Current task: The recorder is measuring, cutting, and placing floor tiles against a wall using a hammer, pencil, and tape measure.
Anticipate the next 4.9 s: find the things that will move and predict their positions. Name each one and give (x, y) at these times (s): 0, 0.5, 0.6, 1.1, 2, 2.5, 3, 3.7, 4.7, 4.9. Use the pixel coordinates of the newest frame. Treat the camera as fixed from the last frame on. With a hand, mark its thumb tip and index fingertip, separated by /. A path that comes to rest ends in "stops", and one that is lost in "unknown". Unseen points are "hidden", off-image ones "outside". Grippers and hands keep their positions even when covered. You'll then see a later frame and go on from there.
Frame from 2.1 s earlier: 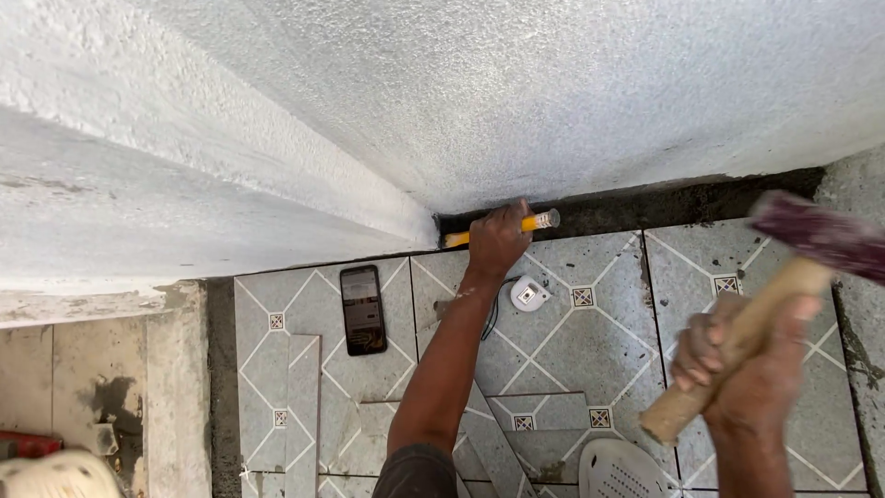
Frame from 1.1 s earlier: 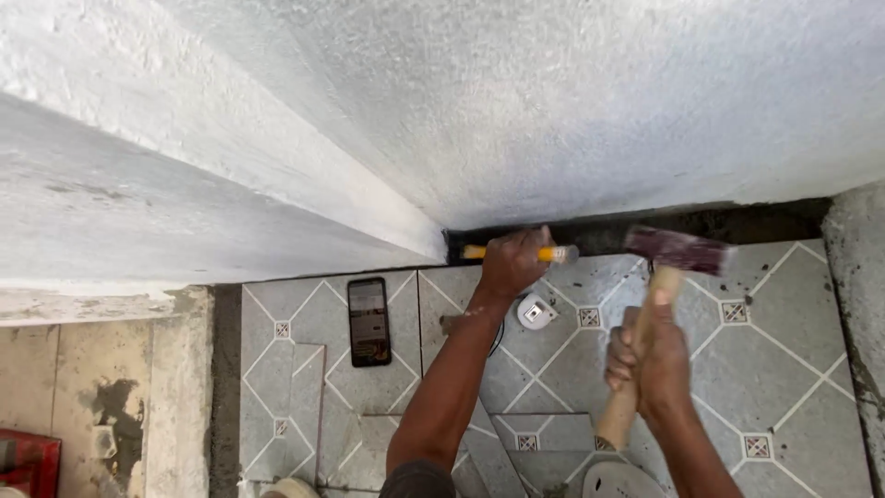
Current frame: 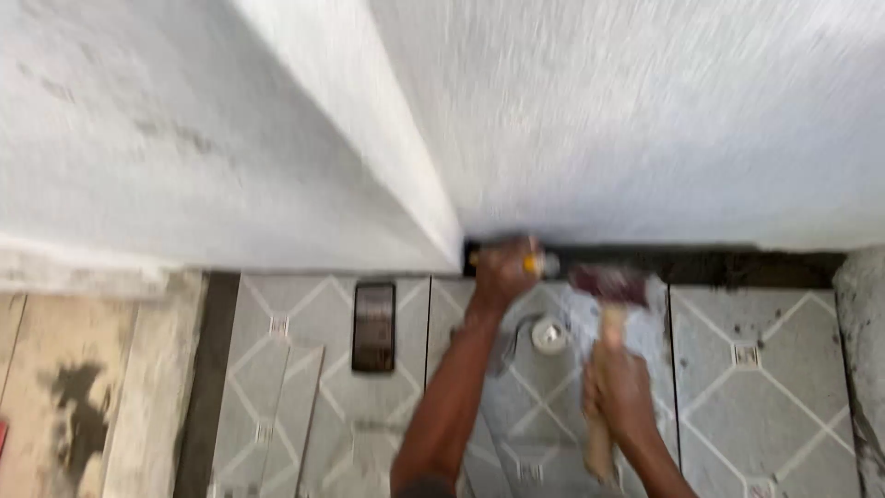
hammer with maroon head and wooden handle: (610, 346) (680, 411) (674, 416) (605, 386) (633, 331) (749, 352) (846, 360) (712, 351) (639, 344) (691, 362)
yellow chisel: (512, 260) (521, 288) (519, 292) (516, 279) (524, 263) (533, 272) (525, 267) (518, 264) (519, 261) (538, 271)
left hand: (544, 244)/(535, 260) (560, 291)/(538, 296) (560, 302)/(537, 299) (559, 281)/(546, 274) (543, 258)/(546, 250) (566, 278)/(571, 260) (559, 266)/(560, 252) (542, 262)/(549, 247) (557, 261)/(556, 248) (573, 273)/(572, 260)
right hand: (612, 348)/(599, 385) (696, 412)/(659, 430) (685, 414)/(653, 429) (611, 368)/(587, 397) (660, 317)/(625, 352) (778, 370)/(695, 395) (830, 371)/(737, 385) (646, 338)/(624, 353) (623, 309)/(604, 354) (677, 326)/(640, 370)

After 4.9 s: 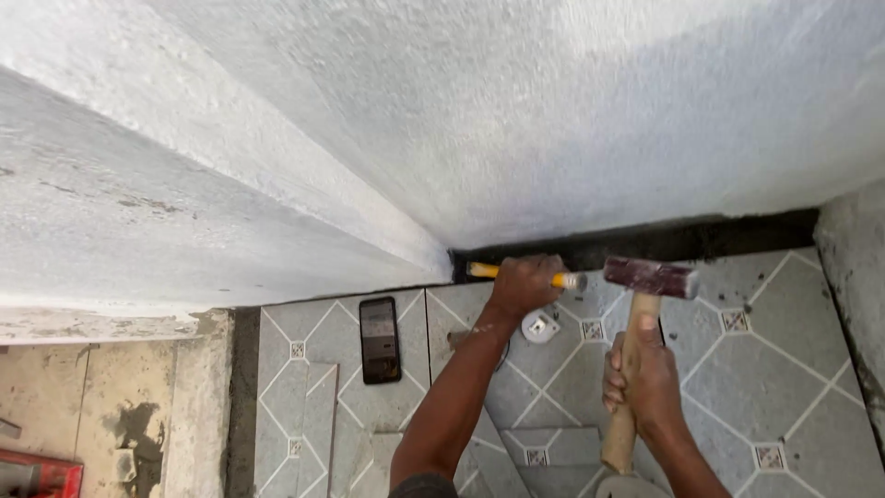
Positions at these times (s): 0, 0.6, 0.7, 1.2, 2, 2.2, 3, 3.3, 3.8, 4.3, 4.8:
hammer with maroon head and wooden handle: (637, 346) (622, 336) (607, 339) (687, 428) (664, 477) (647, 473) stops
yellow chisel: (526, 275) (515, 269) (508, 262) (550, 430) (543, 483) (538, 475) stops
left hand: (556, 275)/(554, 262) (543, 270)/(542, 256) (544, 270)/(544, 253) (590, 387)/(569, 374) (554, 439)/(530, 438) (542, 334)/(526, 338) (540, 293)/(533, 276) (532, 289)/(515, 268) (518, 304)/(498, 273) (540, 314)/(533, 296) (552, 321)/(547, 292)
right hand: (649, 319)/(619, 365) (635, 316)/(604, 351) (618, 310)/(592, 351) (663, 418)/(691, 412) (643, 487)/(678, 474) (653, 492)/(685, 484) (653, 467)/(678, 466) (644, 468)/(663, 459) (668, 454)/(667, 438) (638, 260)/(658, 232) (539, 275)/(527, 257)

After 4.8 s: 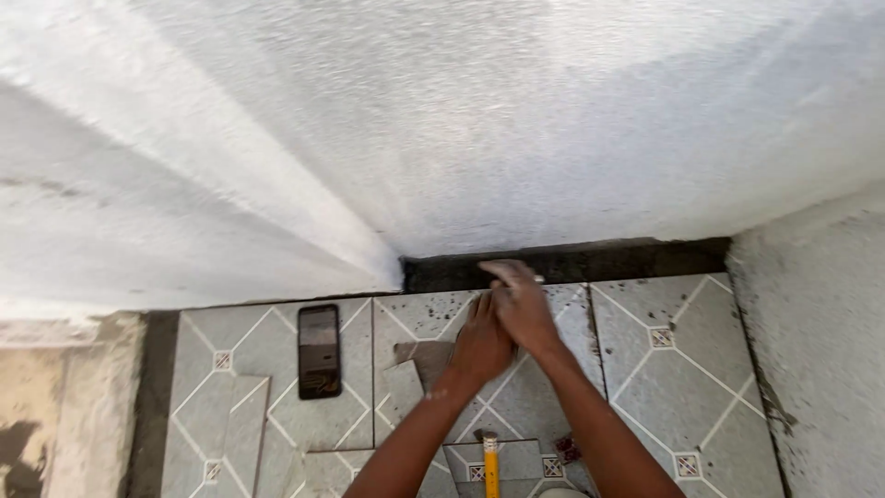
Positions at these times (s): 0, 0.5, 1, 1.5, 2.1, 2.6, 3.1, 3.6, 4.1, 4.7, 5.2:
white tape measure: (495, 337) (495, 337) (495, 337) (486, 421) (493, 412) stops
narrow gray tile strip: (408, 394) (408, 394) (408, 394) (423, 468) (517, 355) (499, 273) (502, 268) (504, 266) (509, 268) (510, 268) (499, 268)
left hand: (511, 330)/(506, 300) (465, 293)/(430, 274) (415, 335)/(408, 314) (429, 406)/(372, 387) (450, 322)/(444, 323) (422, 272)/(437, 283) (461, 285)/(458, 281) (486, 282)/(487, 268) (491, 285)/(491, 268) (488, 282)/(485, 267) (472, 279)/(467, 269)
right hand: (501, 284)/(488, 265) (565, 326)/(555, 318) (488, 369)/(493, 330) (463, 450)/(470, 420) (608, 391)/(605, 373) (583, 264)/(578, 261) (589, 255)/(592, 254) (592, 259)/(599, 253) (594, 267)/(598, 258) (592, 268)/(609, 272) (579, 261)/(597, 267)

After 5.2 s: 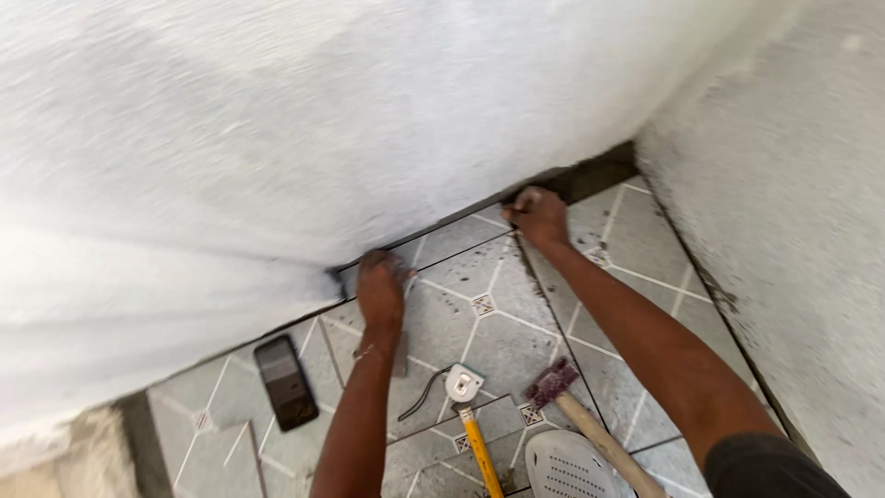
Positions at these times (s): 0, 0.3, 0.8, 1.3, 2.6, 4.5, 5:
narrow gray tile strip: (427, 250) (433, 239) (449, 246) (439, 255) (432, 260) (455, 226) (455, 226)
left hand: (405, 271)/(397, 264) (404, 273)/(398, 265) (412, 271)/(409, 260) (420, 270)/(411, 257) (415, 276)/(410, 262) outside outside

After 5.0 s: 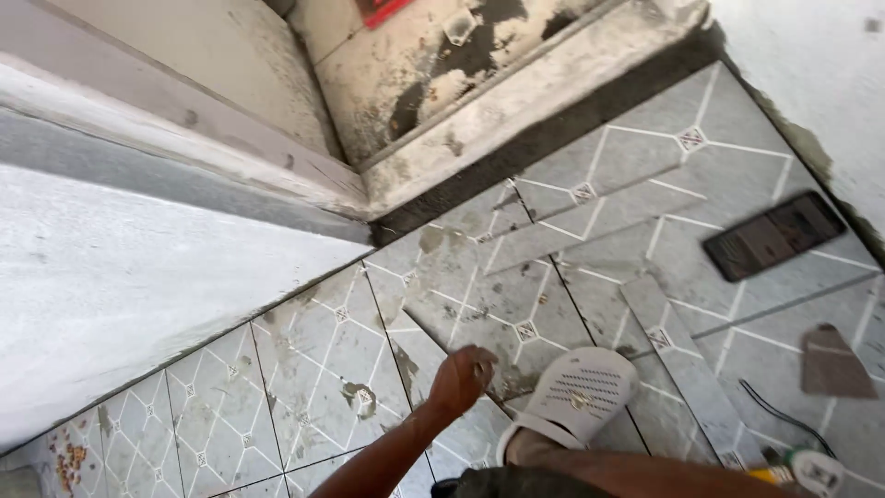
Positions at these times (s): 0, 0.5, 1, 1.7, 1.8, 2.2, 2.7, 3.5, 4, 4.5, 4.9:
left hand: (487, 362)/(491, 360) (480, 207)/(479, 199) (811, 463)/(795, 456) outside outside outside outside outside outside outside outside

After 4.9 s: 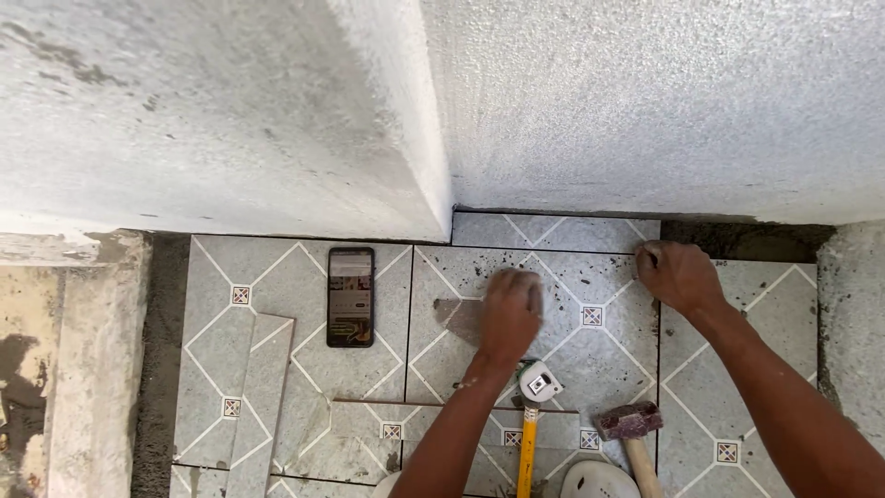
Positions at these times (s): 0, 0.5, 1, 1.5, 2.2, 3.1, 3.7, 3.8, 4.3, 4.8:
yellow chisel: (527, 458) (527, 458) (527, 458) (527, 458) (515, 497) (521, 256) (516, 247) (514, 257) (518, 262) (502, 278)
left hand: (537, 286)/(537, 283) (459, 261)/(445, 249) (456, 267)/(452, 247) (457, 297)/(453, 281) (541, 457)/(517, 455) (501, 260)/(516, 261) (493, 245)/(509, 238) (491, 251)/(511, 244) (499, 258)/(515, 253) (484, 270)/(503, 264)
right hand: (642, 254)/(642, 251) (656, 238)/(668, 238) (662, 247)/(658, 239) (643, 290)/(644, 286) (607, 432)/(603, 438) (536, 267)/(519, 240) (526, 268)/(535, 263) (517, 285)/(528, 266) (536, 275)/(522, 258) (525, 307)/(519, 278)

